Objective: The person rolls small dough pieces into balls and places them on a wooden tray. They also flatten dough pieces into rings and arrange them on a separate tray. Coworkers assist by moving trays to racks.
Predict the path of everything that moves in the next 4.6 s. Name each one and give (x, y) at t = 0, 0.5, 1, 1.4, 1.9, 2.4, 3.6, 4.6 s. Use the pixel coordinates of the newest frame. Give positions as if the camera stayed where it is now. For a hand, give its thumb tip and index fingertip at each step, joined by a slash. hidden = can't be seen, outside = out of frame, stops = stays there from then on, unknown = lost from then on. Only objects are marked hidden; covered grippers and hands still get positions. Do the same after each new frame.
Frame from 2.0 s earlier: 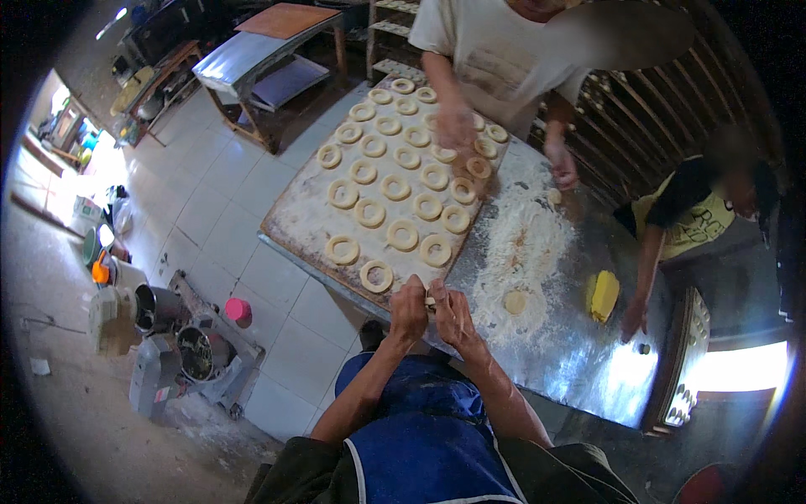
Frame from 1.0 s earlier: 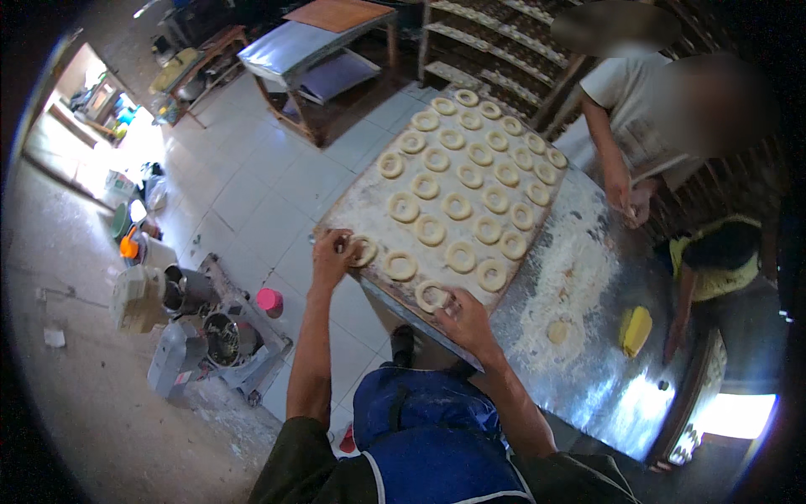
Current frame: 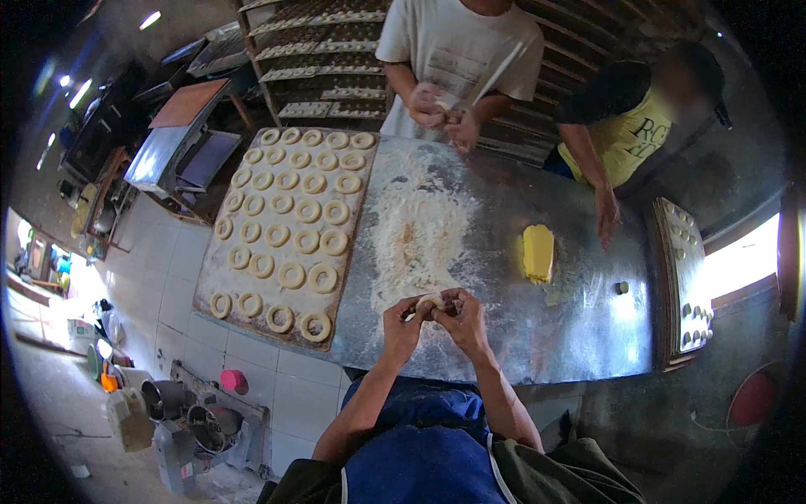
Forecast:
flattened dough piece shaped into a ring: (431, 302) (451, 305) (446, 309) (431, 307) (393, 311) hidden (186, 289) (191, 213)
left hand: (428, 307)/(429, 298) (444, 315)/(438, 296) (435, 300)/(432, 303) (406, 291)/(418, 303) (381, 293)/(388, 305) (308, 306)/(314, 314) (196, 294)/(187, 292) (305, 289)/(310, 288)
right hand: (435, 311)/(442, 297) (457, 310)/(446, 290) (451, 294)/(443, 300) (441, 287)/(432, 295) (389, 295)/(395, 301) (312, 308)/(322, 310) (200, 283)/(205, 276) (333, 314)/(337, 297)

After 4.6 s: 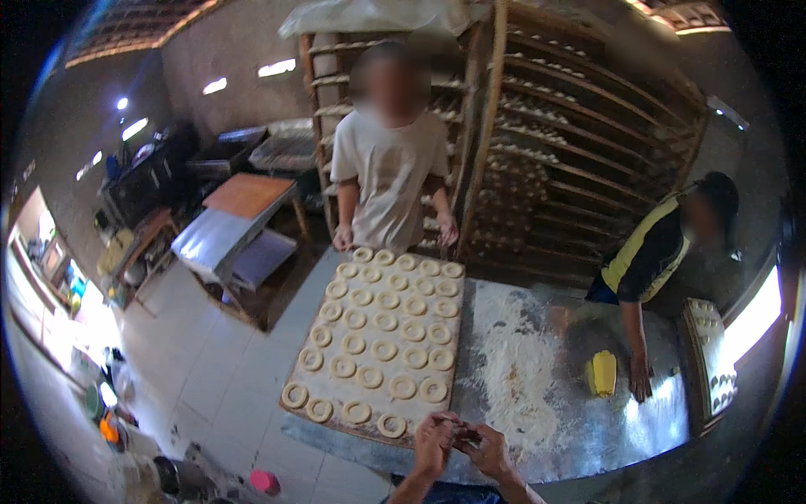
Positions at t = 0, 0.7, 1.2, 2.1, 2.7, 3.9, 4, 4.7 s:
left hand: (443, 424)/(446, 423) (454, 438)/(452, 431) (384, 443)/(379, 443) (382, 440)/(379, 441) (385, 438)/(379, 439) (380, 441)/(374, 442) stops
right hand: (462, 441)/(465, 428) (537, 429)/(535, 423) (595, 441)/(596, 434) (593, 449)/(597, 441) (591, 449)/(595, 442) stops

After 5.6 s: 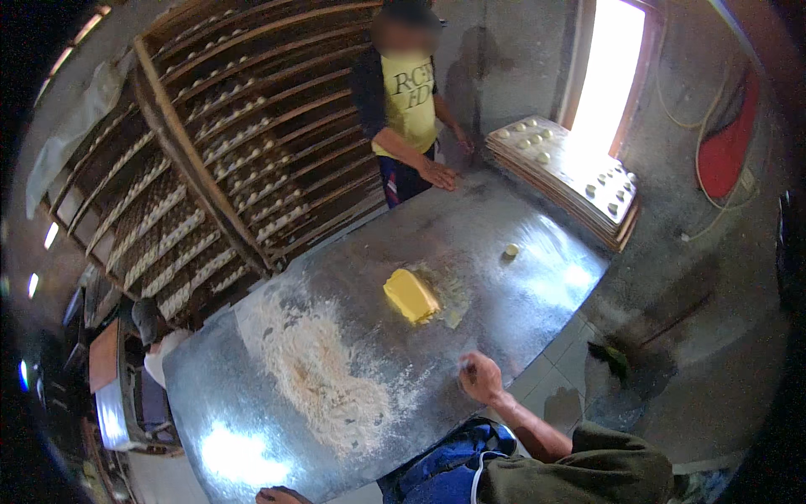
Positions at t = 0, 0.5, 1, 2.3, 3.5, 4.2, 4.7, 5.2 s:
small dough lump: (510, 253) (510, 251) (479, 305) (345, 441) (765, 227) (513, 253) stops
left hand: (263, 495)/(264, 502) (260, 494)/(259, 497) (271, 491)/(271, 496) (288, 467)/(302, 457) (318, 473)/(305, 461) (278, 491)/(272, 491) (262, 489)/(266, 491) (268, 486)/(269, 490)
right hand: (470, 355)/(472, 352) (505, 250)/(516, 247) (486, 312)/(461, 277) (415, 418)/(411, 417) (677, 186)/(702, 179) (517, 329)/(528, 315) (519, 329)/(524, 325) (520, 330)/(523, 328)

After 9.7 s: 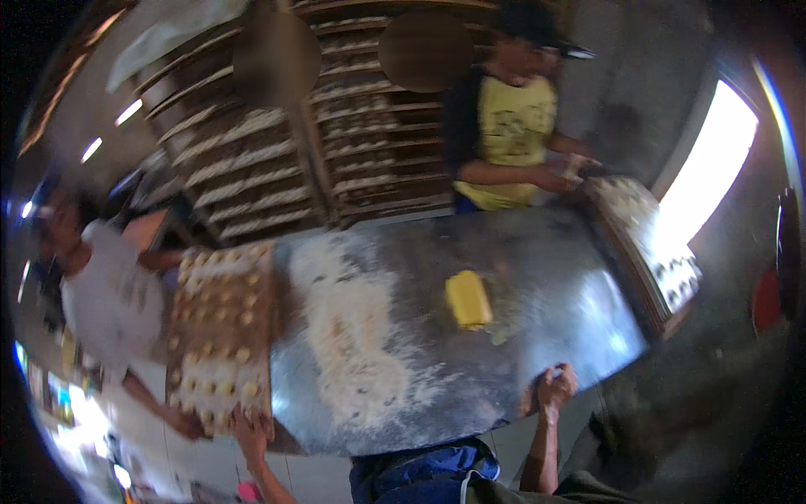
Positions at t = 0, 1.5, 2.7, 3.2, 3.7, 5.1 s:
small dough lump: (576, 165) (576, 165) hidden (377, 427) (345, 418) (327, 421)
left hand: (256, 414)/(239, 404) (267, 424)/(253, 419) (387, 430)/(387, 427) (361, 414)/(371, 417) (345, 419)/(343, 406) (333, 434)/(337, 432)
right hand: (552, 370)/(558, 370) (549, 365)/(556, 364) (393, 439)/(385, 419) (397, 420)/(395, 418) (395, 435)/(387, 388) outside

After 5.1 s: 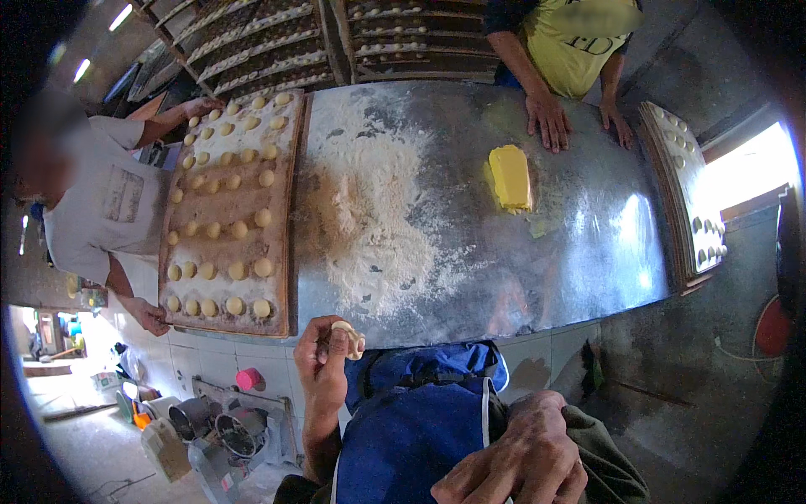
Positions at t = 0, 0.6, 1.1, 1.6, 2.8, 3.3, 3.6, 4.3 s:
small dough lump: (349, 339) (369, 339) (425, 351) (415, 346) (386, 321) (389, 461) (427, 459) (631, 178)
left hand: (341, 329)/(345, 324) (368, 335)/(371, 331) (417, 365)/(420, 351) (413, 364)/(406, 338) (342, 449)/(354, 434) (388, 501)/(378, 485) (415, 501)/(394, 484) (387, 432)/(376, 418)
right hand: outside (427, 359)/(408, 338) (421, 347)/(401, 330) (420, 354)/(404, 335) (352, 334)/(357, 337) (374, 469)/(370, 451) (410, 461)/(411, 451) (571, 257)/(583, 246)

